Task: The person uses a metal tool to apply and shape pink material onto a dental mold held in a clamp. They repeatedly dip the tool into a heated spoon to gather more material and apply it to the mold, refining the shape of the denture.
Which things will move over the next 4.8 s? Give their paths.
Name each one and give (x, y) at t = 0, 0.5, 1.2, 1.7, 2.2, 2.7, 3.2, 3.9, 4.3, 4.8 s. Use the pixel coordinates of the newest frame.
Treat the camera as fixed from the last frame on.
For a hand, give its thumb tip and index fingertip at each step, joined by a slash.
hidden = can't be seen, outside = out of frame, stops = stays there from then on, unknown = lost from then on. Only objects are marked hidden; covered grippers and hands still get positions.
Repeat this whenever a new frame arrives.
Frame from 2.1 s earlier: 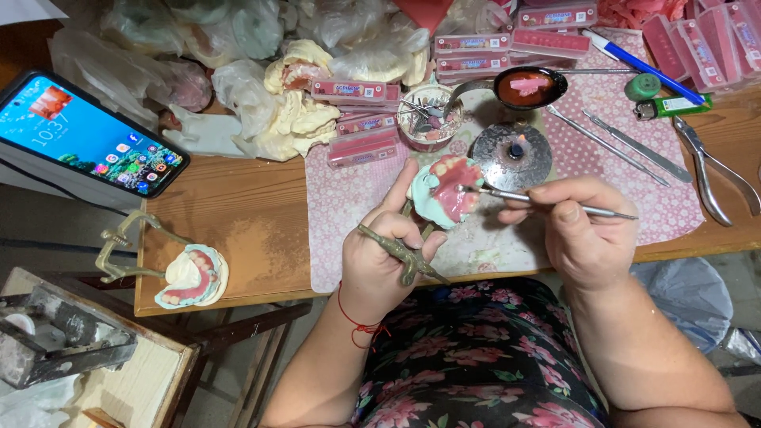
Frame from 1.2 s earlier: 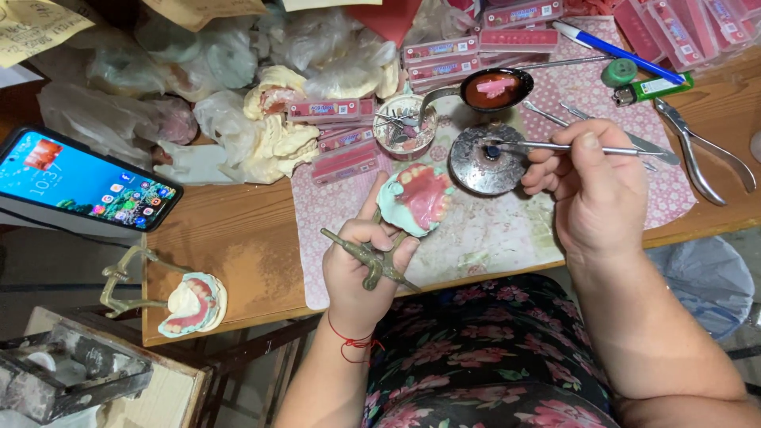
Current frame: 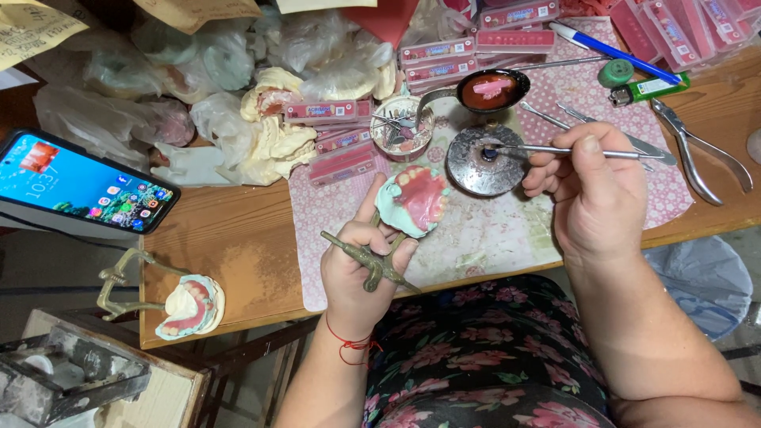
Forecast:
slim metal wax carving tool: (577, 151) (577, 151) (520, 191) (524, 209) (527, 209) (530, 208) (525, 217) (520, 226) (525, 219) (521, 225)
right hand: (585, 136)/(566, 142) (585, 136)/(566, 142) (523, 189)/(513, 183) (524, 208)/(512, 204) (529, 209)/(515, 206) (533, 209)/(520, 205) (529, 224)/(512, 215) (522, 234)/(504, 226) (530, 226)/(515, 216) (525, 234)/(509, 224)

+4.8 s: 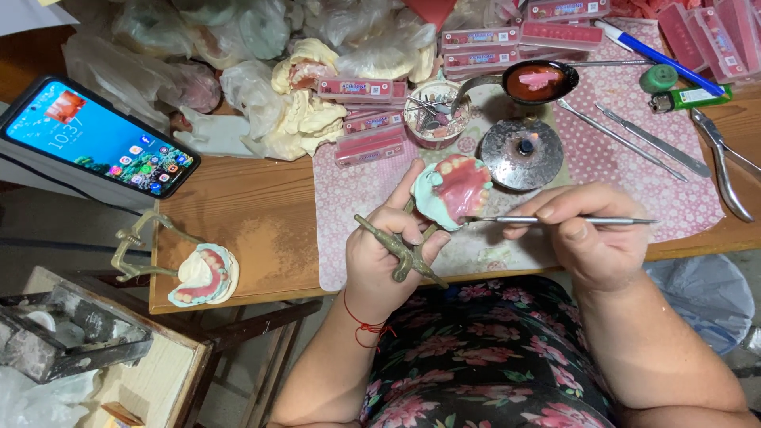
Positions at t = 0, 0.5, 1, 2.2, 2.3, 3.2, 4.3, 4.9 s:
upper denture mold on brass clamp arm: (453, 190) (455, 191) (456, 188) (450, 187) (444, 188) (426, 181) (418, 231) (387, 247)
slim metal wax carving tool: (561, 220) (555, 223) (542, 258) (576, 259) (623, 209) (673, 152) (614, 162) (614, 162)
left hand: (444, 235)/(412, 237) (447, 236)/(414, 240) (449, 232)/(417, 241) (446, 235)/(415, 237) (444, 237)/(414, 235) (424, 228)/(394, 225) (435, 290)/(393, 275) (401, 316)/(392, 277)
right hand: (565, 229)/(547, 218) (552, 233)/(532, 218) (522, 262)/(512, 246) (562, 269)/(548, 253) (618, 206)/(608, 197) (656, 153)/(641, 141) (577, 201)/(572, 197) (396, 291)/(376, 250)

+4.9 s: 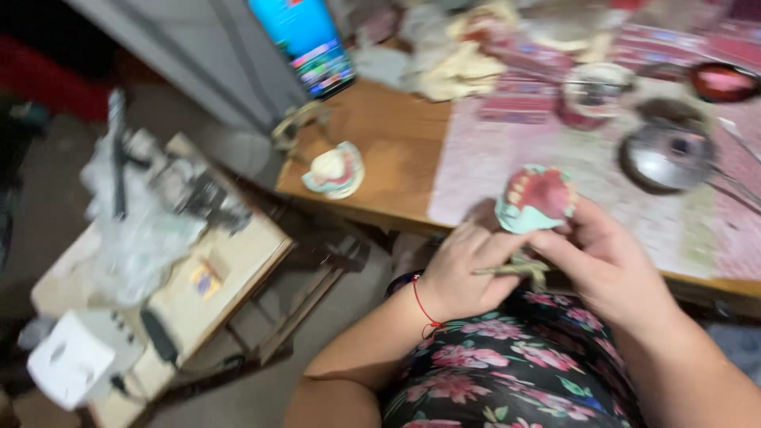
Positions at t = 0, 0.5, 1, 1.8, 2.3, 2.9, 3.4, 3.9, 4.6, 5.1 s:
upper denture mold on brass clamp arm: (535, 200) (393, 255) (310, 277) (265, 274) (513, 279) (575, 293) (604, 335) (599, 274) (634, 259) (690, 251)
lower denture mold on brass clamp frame: (334, 170) (334, 170) (334, 170) (441, 254) (574, 394) (599, 401) (609, 387) (598, 314) (635, 311) (668, 298)
left hand: (516, 271)/(533, 227) (397, 293)/(403, 252) (333, 285)/(339, 256) (322, 253)/(317, 234) (568, 325)/(573, 301) (631, 346)/(645, 329) (643, 347)/(657, 307) (627, 312)/(626, 230) (595, 241)/(658, 222) (666, 315)/(694, 207)
right hand: (534, 239)/(521, 201) (412, 283)/(390, 246) (381, 183)/(357, 165) (424, 182)/(436, 208) (628, 271)/(545, 292) (671, 303)/(562, 288) (642, 269)/(582, 311) (639, 367)/(603, 268) (709, 353)/(617, 242) (727, 324)/(633, 260)

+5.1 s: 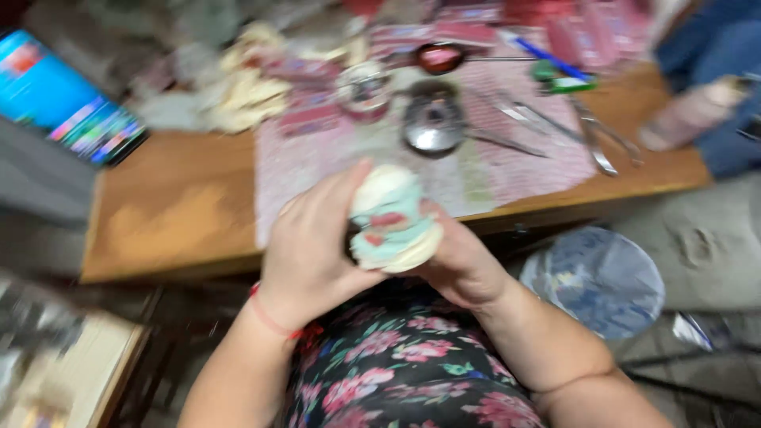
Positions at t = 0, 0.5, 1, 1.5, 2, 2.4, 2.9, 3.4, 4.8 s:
upper denture mold on brass clamp arm: (388, 202) (412, 173) (406, 171) (407, 171) (413, 178) (401, 172) (399, 172) (395, 167) (389, 167)
lower denture mold on brass clamp frame: (397, 245) (421, 216) (414, 215) (410, 216) (414, 220) (409, 209) (410, 208) (410, 201) (400, 206)
long double-ended metal spatula: (529, 124) (529, 124) (529, 124) (529, 124) (529, 124) (529, 124) (529, 124) (551, 105) (499, 192)
translucent plastic bottle with metal nozzle: (692, 114) (697, 111) (648, 142) (475, 209) (498, 203) (682, 118) (660, 132) stops
left hand: (400, 260)/(368, 167) (427, 237)/(391, 142) (429, 244)/(383, 142) (404, 259)/(389, 142) (411, 262)/(395, 149) (418, 241)/(374, 155) (420, 243)/(369, 160) (418, 232)/(368, 158) (420, 232)/(363, 158)
right hand: (416, 251)/(373, 223) (671, 120)/(730, 89) (623, 153)/(666, 120) (465, 249)/(472, 181) (485, 237)/(495, 171) (667, 126)/(699, 93) (550, 138)/(554, 136) (561, 124)/(544, 113) (426, 183)/(440, 189)

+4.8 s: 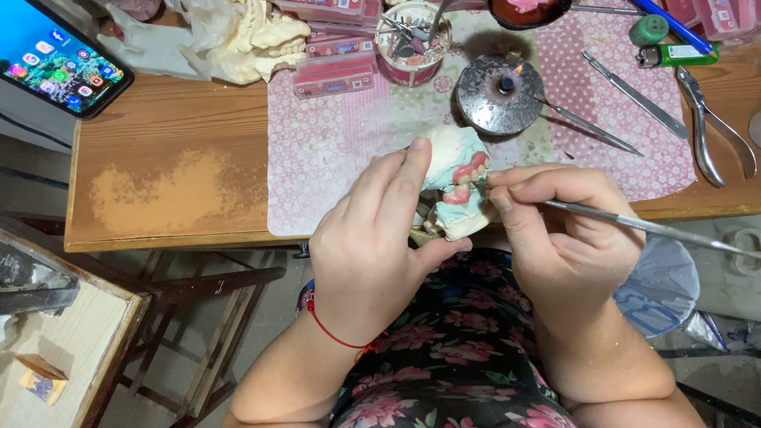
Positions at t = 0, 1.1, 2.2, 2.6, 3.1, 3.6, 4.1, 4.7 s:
upper denture mold on brass clamp arm: (454, 158) (452, 160) (452, 159) (451, 163) (453, 165) (451, 168) (452, 167) (435, 178)
lower denture mold on brass clamp frame: (463, 213) (461, 215) (462, 214) (465, 216) (465, 220) (465, 221) (463, 221) (448, 232)
long double-ended metal spatula: (621, 220) (625, 206) (641, 193) (658, 159) (660, 205) (672, 176) (664, 184) (646, 242)
left hand: (482, 246)/(421, 143) (475, 250)/(420, 146) (476, 250)/(420, 144) (471, 250)/(413, 150) (471, 253)/(417, 154) (468, 252)/(412, 155) (466, 254)/(411, 156) (446, 254)/(400, 165)
right hand: (499, 184)/(521, 196) (502, 185)/(522, 190) (502, 179)/(524, 185) (520, 166)/(550, 167) (500, 188)/(524, 189) (525, 177)/(554, 175) (505, 183)/(529, 185) (497, 202)/(522, 211)

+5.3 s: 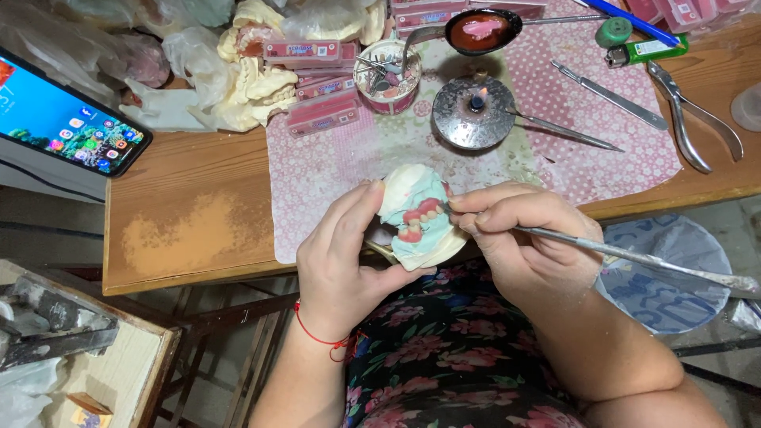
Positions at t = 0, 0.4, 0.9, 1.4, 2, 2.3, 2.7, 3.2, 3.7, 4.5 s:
long double-ended metal spatula: (602, 248) (605, 237) (608, 231) (608, 208) (604, 177) (600, 156) (595, 155) (602, 153) (603, 151) (607, 138)
right hand: (464, 216)/(486, 226) (467, 210)/(486, 221) (467, 206)/(488, 216) (472, 198)/(492, 201) (479, 196)/(499, 195) (476, 185)/(500, 179) (475, 192)/(499, 183) (476, 190)/(501, 181) (489, 196)/(514, 186) (507, 174)/(526, 166)

